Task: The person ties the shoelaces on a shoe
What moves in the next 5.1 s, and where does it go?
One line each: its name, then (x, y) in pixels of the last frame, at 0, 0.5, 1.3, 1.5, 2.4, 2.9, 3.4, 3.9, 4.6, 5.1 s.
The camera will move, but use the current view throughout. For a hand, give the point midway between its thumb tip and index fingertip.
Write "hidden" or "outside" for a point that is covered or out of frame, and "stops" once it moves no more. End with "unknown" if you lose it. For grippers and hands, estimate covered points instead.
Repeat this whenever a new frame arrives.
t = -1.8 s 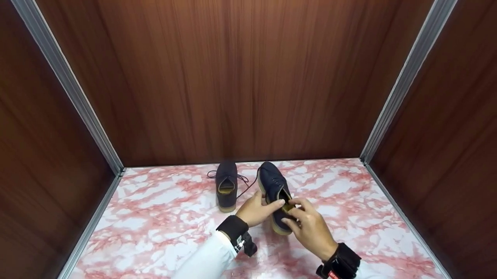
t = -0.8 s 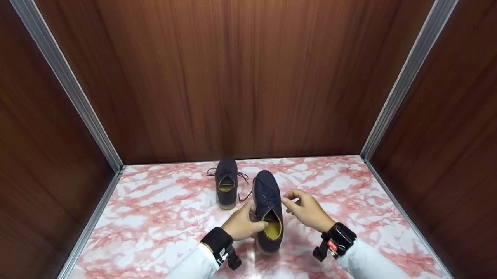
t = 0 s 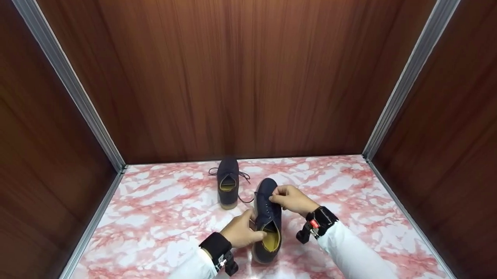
navy shoe with yellow lining: (267, 220) (263, 226) (259, 232) stops
dark shoelace: (269, 203) (272, 201) (279, 210) (279, 211) (268, 213) (266, 215) (261, 219) stops
left hand: (265, 226) (258, 232) (255, 236) (251, 231) (251, 219) (249, 214) (226, 207) (220, 227) (228, 237) (224, 234)
right hand: (276, 198) (282, 180) (312, 182) (314, 181) (315, 182) (316, 182) (314, 186) (308, 193) (304, 197) (304, 197)

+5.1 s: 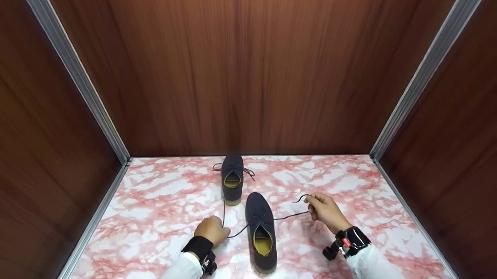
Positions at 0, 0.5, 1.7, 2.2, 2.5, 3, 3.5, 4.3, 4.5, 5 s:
dark shoelace: (268, 220) (268, 221) (275, 217) (276, 215) (275, 214) (278, 208) (275, 208) stops
left hand: (227, 230) (226, 225) (259, 187) (260, 202) (258, 204) (271, 203) (278, 208) (274, 206) (273, 206) (272, 201)
right hand: (309, 197) (308, 198) (311, 184) (309, 181) (307, 179) (296, 172) (288, 169) (291, 187) (290, 207) (281, 222)

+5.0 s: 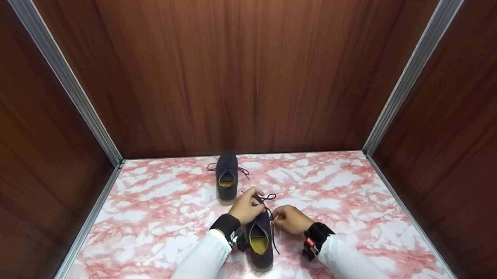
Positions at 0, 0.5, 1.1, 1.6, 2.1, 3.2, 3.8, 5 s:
dark shoelace: (268, 208) (269, 208) (269, 208) (270, 200) (270, 200) (257, 216) (257, 217) (253, 215)
left hand: (267, 199) (269, 202) (256, 204) (256, 207) (257, 208) (257, 205) (257, 204) (251, 212)
right hand: (276, 220) (278, 220) (284, 215) (286, 203) (283, 198) (266, 225) (264, 225) (279, 207)

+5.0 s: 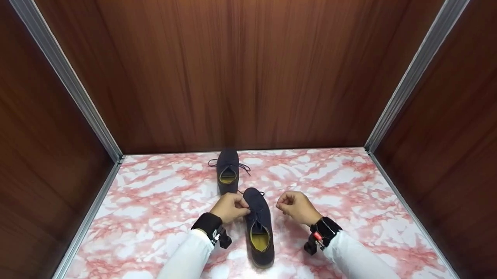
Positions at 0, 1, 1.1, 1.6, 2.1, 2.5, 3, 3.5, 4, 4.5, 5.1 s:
left hand: (252, 208) (253, 210) (254, 210) (253, 210) (255, 206) (256, 198) (255, 189) (249, 189) (241, 195) (232, 194) (231, 198)
right hand: (281, 204) (260, 209) (261, 210) (267, 195) (276, 180) (273, 187) (273, 189) (273, 191) (274, 187) (281, 184) (290, 187)

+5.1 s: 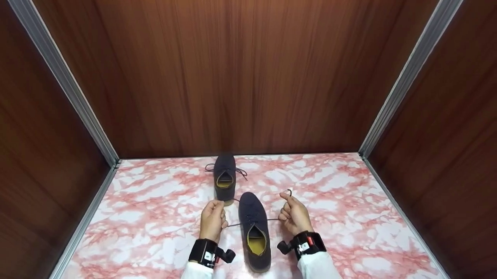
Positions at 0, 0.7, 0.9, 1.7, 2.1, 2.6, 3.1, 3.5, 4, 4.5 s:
left hand: (228, 202) (225, 204) (223, 205) (224, 213) (222, 213) (221, 215) (219, 213) (227, 213) (234, 216) (238, 234)
right hand: (287, 191) (291, 194) (291, 194) (289, 200) (289, 201) (291, 201) (294, 199) (290, 204) (285, 205) (280, 206)

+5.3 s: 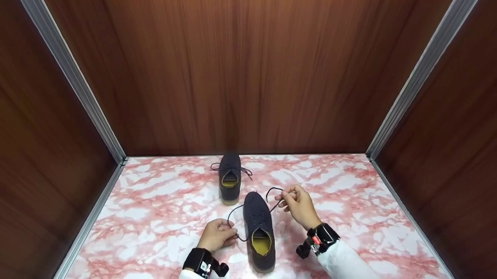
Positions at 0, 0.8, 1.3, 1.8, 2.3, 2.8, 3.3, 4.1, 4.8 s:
dark shoelace: (259, 221) (251, 218) (241, 213) (238, 207) (236, 215) (236, 222) stops
left hand: (240, 226) (240, 224) (230, 226) (223, 230) (237, 230) (233, 229) (232, 227) stops
right hand: (286, 191) (262, 187) (249, 190) (254, 190) (251, 188) (246, 194) (255, 209) (253, 229) (254, 230)

